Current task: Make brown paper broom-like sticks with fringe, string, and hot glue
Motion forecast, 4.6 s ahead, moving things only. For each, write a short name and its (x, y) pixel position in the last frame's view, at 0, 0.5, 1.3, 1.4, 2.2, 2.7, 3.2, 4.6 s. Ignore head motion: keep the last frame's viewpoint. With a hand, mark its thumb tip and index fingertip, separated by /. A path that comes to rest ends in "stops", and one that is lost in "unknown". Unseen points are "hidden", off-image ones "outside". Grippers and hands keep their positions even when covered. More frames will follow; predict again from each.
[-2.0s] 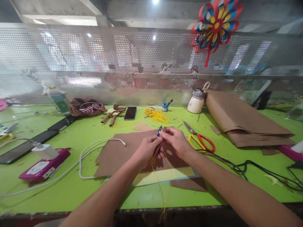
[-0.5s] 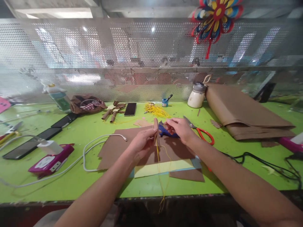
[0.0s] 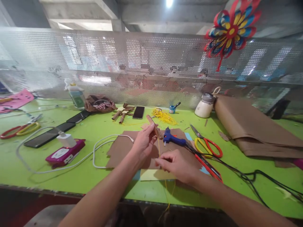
folded brown paper bundle: (154, 127) (161, 134) (156, 132) (154, 130) (150, 127) (156, 133) (160, 136) (161, 138)
long yellow string: (163, 172) (175, 170) (179, 157) (174, 169) (168, 168) (172, 171) (172, 173) (174, 174)
blue hot glue gun: (172, 138) (172, 138) (172, 138) (172, 138) (184, 124) (188, 131) (185, 134) (185, 136)
left hand: (155, 124)/(157, 125) (162, 131)/(165, 133) (157, 129)/(160, 130) (154, 127)/(157, 127) (149, 124)/(153, 125) (156, 131)/(159, 131) (161, 135)/(163, 137) (162, 137)/(164, 139)
right hand: (156, 162)/(159, 173) (165, 134)/(167, 141) (193, 134)/(189, 133) (191, 133)/(189, 133) (186, 130)/(185, 128) (190, 141)/(187, 148) (185, 143)/(185, 150) (187, 144)/(188, 153)

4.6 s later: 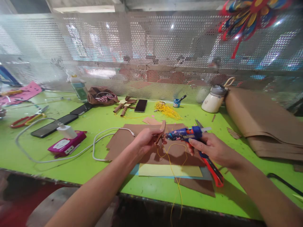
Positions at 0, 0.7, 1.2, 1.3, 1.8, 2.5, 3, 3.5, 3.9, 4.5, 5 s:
right hand: (189, 141)/(190, 151) (189, 145)/(192, 154) (188, 144)/(189, 154) (188, 142)/(190, 152) (189, 138)/(191, 147) (189, 144)/(190, 153) (189, 140)/(189, 148) (190, 137)/(187, 145) (188, 143)/(184, 150) (192, 138)/(187, 144) (189, 139)/(189, 147)

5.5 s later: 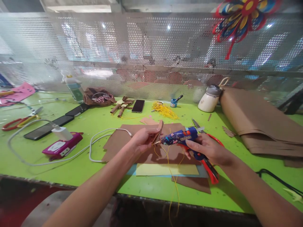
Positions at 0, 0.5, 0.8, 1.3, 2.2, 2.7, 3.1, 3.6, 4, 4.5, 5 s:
folded brown paper bundle: (158, 133) (157, 129) (158, 129) (154, 126) (156, 127) (158, 127) (159, 128) (158, 130) (158, 128) (160, 127) (162, 127)
long yellow string: (171, 172) (171, 172) (170, 173) (167, 177) (169, 177) (170, 179) (171, 180) stops
blue hot glue gun: (182, 137) (187, 125) (175, 128) (179, 130) stops
left hand: (159, 131)/(162, 132) (157, 127)/(160, 128) (158, 127)/(161, 129) (157, 123)/(157, 129) (160, 125)/(162, 129) (163, 128)/(163, 133) (163, 128)/(162, 134) (160, 128)/(163, 131) (161, 127)/(162, 131) (164, 127)/(164, 130) (167, 131)/(167, 129)
right hand: (186, 144)/(186, 153) (183, 128)/(183, 128) (180, 131)/(176, 127) unknown

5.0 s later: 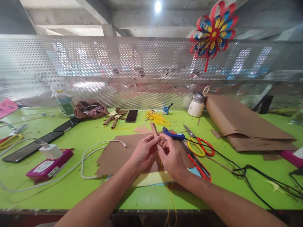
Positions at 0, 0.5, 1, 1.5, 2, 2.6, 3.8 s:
folded brown paper bundle: (156, 135) (153, 140) (159, 146) (158, 145) (161, 147) (157, 144) (169, 138)
long yellow string: (168, 189) (165, 178) (169, 183) (169, 179) (170, 179) (168, 184) (168, 190)
left hand: (160, 139)/(161, 136) (155, 134)/(159, 140) (163, 139)/(174, 146) (161, 138)/(169, 148) (164, 145)/(170, 148) (158, 138)/(167, 143) (153, 128)/(160, 127)
right hand: (159, 146)/(159, 135) (174, 131)/(171, 130) (168, 142)/(163, 130) (175, 134)/(170, 129) (185, 128)/(179, 120) (179, 129)/(175, 123) (183, 132)/(179, 130)

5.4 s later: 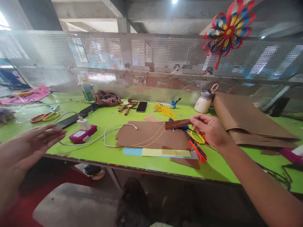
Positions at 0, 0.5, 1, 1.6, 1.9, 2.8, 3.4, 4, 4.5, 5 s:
folded brown paper bundle: (178, 124) (176, 132) (174, 133) (170, 137) (173, 143) (169, 150) (166, 134) (170, 141) (175, 145) (169, 139)
long yellow string: (148, 141) (170, 140) (196, 138) (199, 129) (198, 134) (195, 173) (141, 161) (195, 135) (208, 149) (217, 130)
right hand: (191, 120)/(190, 121) (186, 128)/(184, 129) (203, 123)/(190, 127) (215, 127)/(214, 136) (216, 124)/(221, 135) unknown

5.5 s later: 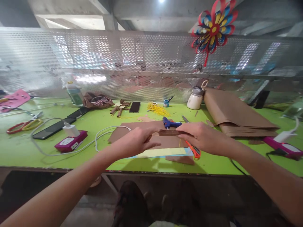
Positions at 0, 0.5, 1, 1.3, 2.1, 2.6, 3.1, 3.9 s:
folded brown paper bundle: (170, 132) (199, 130) (213, 126) (210, 126) (208, 128) (206, 129) (209, 126) (218, 120)
long yellow string: (180, 145) (152, 131) (148, 135) (146, 140) (183, 131) (157, 135) (168, 136) (193, 136)
left hand: (159, 142)/(157, 136) (121, 136)/(119, 141) (104, 144)/(107, 149) (104, 147)/(104, 151) (188, 151)/(185, 146) (129, 143)/(131, 148) (121, 144)/(125, 135) (200, 125)/(198, 128)
right hand: (179, 135)/(176, 136) (203, 133)/(196, 133) (217, 131)/(210, 127) (214, 130)/(209, 128) unknown

